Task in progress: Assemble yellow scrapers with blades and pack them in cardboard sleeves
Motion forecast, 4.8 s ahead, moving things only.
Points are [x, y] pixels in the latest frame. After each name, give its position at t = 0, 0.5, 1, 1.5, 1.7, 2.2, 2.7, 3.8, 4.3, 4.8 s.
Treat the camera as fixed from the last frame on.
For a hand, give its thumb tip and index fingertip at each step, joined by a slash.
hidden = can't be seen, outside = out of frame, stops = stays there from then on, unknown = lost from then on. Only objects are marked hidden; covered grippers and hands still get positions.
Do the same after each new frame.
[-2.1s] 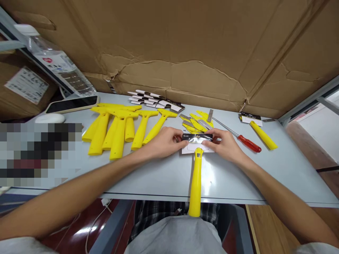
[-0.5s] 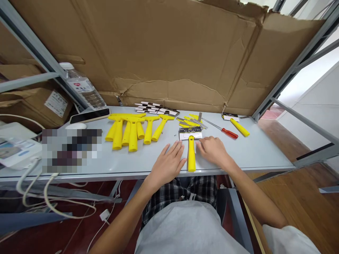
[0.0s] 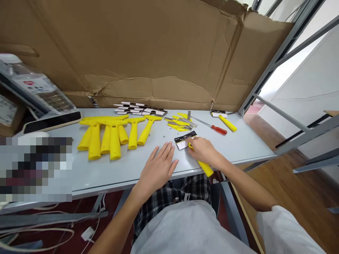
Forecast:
yellow scraper with cardboard sleeve: [197, 154] [249, 154] [219, 118] [219, 121] stops
yellow scraper handle: [146, 130] [146, 130] [146, 130] [146, 130] [146, 130] [146, 130] [146, 131] [164, 141] [189, 148] [187, 148]
left hand: [176, 160]/[176, 147] [176, 160]/[176, 148] [175, 160]/[175, 148] [176, 161]/[175, 148] [176, 161]/[175, 148] [176, 161]/[175, 148] [156, 117]/[151, 116] [174, 129]/[168, 121] [182, 135]/[177, 141] [144, 143]/[150, 141]
right hand: [192, 146]/[188, 143] [241, 146]/[237, 140] [215, 114]/[214, 110] [215, 118]/[215, 113] [216, 120]/[216, 116] [205, 125]/[206, 124] [197, 121]/[198, 122] [191, 124]/[188, 117] [183, 140]/[182, 141] [183, 140]/[181, 141]

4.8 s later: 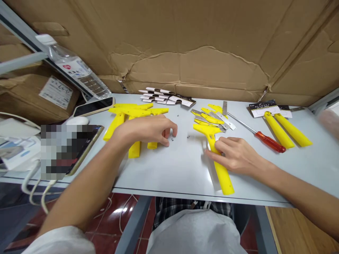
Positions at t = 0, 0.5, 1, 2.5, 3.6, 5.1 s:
yellow scraper handle: [218, 159] [216, 170] [216, 172] [200, 155] [199, 158] [198, 161]
metal scraper blade: [226, 121] [226, 121] [226, 121] [226, 120] [226, 120] [231, 137]
left hand: [166, 141]/[172, 139] [192, 129]/[193, 131] [195, 132]/[199, 133] [205, 132]/[203, 130] [206, 134]/[204, 129] [209, 136]/[207, 132]
right hand: [215, 150]/[212, 151] [212, 159]/[214, 160] [212, 160]/[215, 163] [236, 129]/[233, 128] [233, 128]/[231, 124] [230, 133]/[226, 132]

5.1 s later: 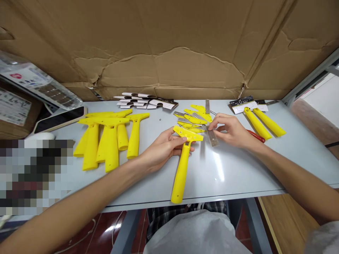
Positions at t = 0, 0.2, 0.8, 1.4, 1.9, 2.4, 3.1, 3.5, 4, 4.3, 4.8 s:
yellow scraper handle: [182, 165] [182, 166] [182, 166] [182, 166] [188, 173] [186, 172] [187, 170] [185, 169] [187, 169] [186, 171] [176, 170]
metal scraper blade: [212, 136] [213, 140] [214, 141] [205, 140] [200, 138] [198, 135] [197, 141] [195, 137] [191, 134] [190, 134] [187, 136]
left hand: [191, 138]/[190, 134] [192, 138]/[190, 134] [193, 139]/[190, 135] [194, 139]/[192, 134] [199, 143]/[194, 139] [197, 143]/[194, 137] [199, 139]/[194, 137] [198, 141]/[193, 135] [199, 143]/[193, 135] [198, 143]/[192, 136] [189, 135]/[190, 139]
right hand: [212, 132]/[208, 131] [212, 131]/[209, 134] [210, 136]/[208, 137] [213, 131]/[213, 134] [206, 138]/[197, 138] [202, 137]/[199, 130] [199, 135]/[200, 133] [203, 141]/[204, 138] [197, 140]/[200, 137] [195, 142]/[201, 138] [191, 144]/[197, 140]

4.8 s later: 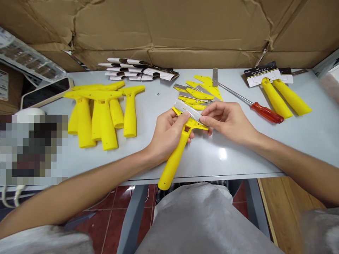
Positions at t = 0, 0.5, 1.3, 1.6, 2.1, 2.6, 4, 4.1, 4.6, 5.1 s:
yellow scraper handle: [177, 150] [175, 150] [193, 147] [203, 149] [205, 147] [205, 149] [199, 150] [199, 150] [184, 148] [174, 148]
metal scraper blade: [190, 111] [189, 111] [193, 108] [196, 110] [196, 109] [197, 111] [193, 111] [194, 111] [190, 109] [188, 108]
left hand: [193, 112]/[193, 116] [189, 110]/[189, 112] [188, 105]/[188, 112] [191, 110]/[192, 116] [191, 109]/[191, 113] [193, 109]/[191, 117] [188, 114]/[181, 103] [189, 113]/[182, 103] [198, 114]/[203, 118] [192, 113]/[194, 116]
right hand: [195, 121]/[202, 118] [194, 123]/[196, 122] [204, 115]/[210, 109] [206, 115]/[210, 108] [208, 112]/[209, 107] [207, 115]/[212, 109] [206, 116]/[209, 110] [207, 116]/[208, 109] [203, 115]/[204, 111] [200, 120]/[202, 114]

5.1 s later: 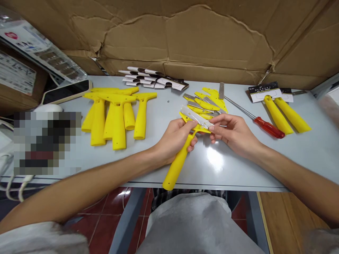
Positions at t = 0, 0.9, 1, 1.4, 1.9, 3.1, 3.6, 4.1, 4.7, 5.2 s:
yellow scraper handle: [181, 154] [173, 144] [174, 143] [173, 144] [173, 143] [174, 144] stops
metal scraper blade: [197, 118] [185, 106] [186, 106] [185, 106] [186, 106] [186, 106] [186, 106] [187, 107] stops
yellow plastic clamp plate: [219, 103] [219, 103] [219, 103] [219, 103] [220, 105] [230, 104] [228, 102] [228, 101] [224, 103] [219, 105]
left hand: [200, 122]/[201, 125] [188, 110]/[188, 113] [188, 111]/[188, 113] [188, 110]/[188, 113] [188, 110]/[189, 112] [187, 111]/[189, 114] [189, 112]/[189, 114] [190, 116]/[191, 114] [192, 121]/[194, 117] [192, 121]/[192, 117]
right hand: [207, 130]/[209, 124] [228, 115]/[228, 116] [228, 115]/[229, 117] [233, 112]/[229, 110] [230, 116]/[230, 116] [238, 111]/[232, 102] [235, 113]/[226, 108] [231, 112]/[233, 101] [228, 111]/[229, 106] [224, 112]/[226, 109]

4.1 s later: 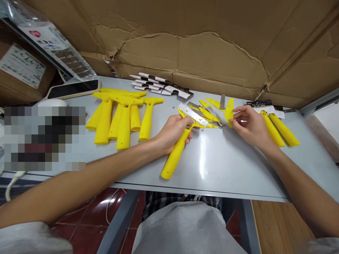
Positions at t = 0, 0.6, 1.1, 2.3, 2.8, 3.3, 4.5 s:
yellow scraper handle: [176, 148] [177, 149] [177, 150] [179, 152] [179, 152] [179, 152] [183, 155]
metal scraper blade: [193, 115] [194, 116] [194, 116] [194, 112] [194, 112] [195, 115] [200, 119]
yellow plastic clamp plate: [229, 113] [226, 114] [222, 116] [193, 118] [192, 118] [193, 119] [197, 123]
left hand: [195, 123]/[196, 121] [196, 128]/[198, 124] [196, 128]/[197, 124] [198, 127]/[199, 125] [199, 123]/[198, 125] [199, 124]/[199, 126] [201, 127]/[204, 129]
right hand: [231, 123]/[233, 113] [229, 121]/[229, 116] [226, 122]/[226, 120] [202, 121]/[199, 121] [201, 121]/[198, 121] [200, 121]/[201, 124] [202, 131]/[204, 128]

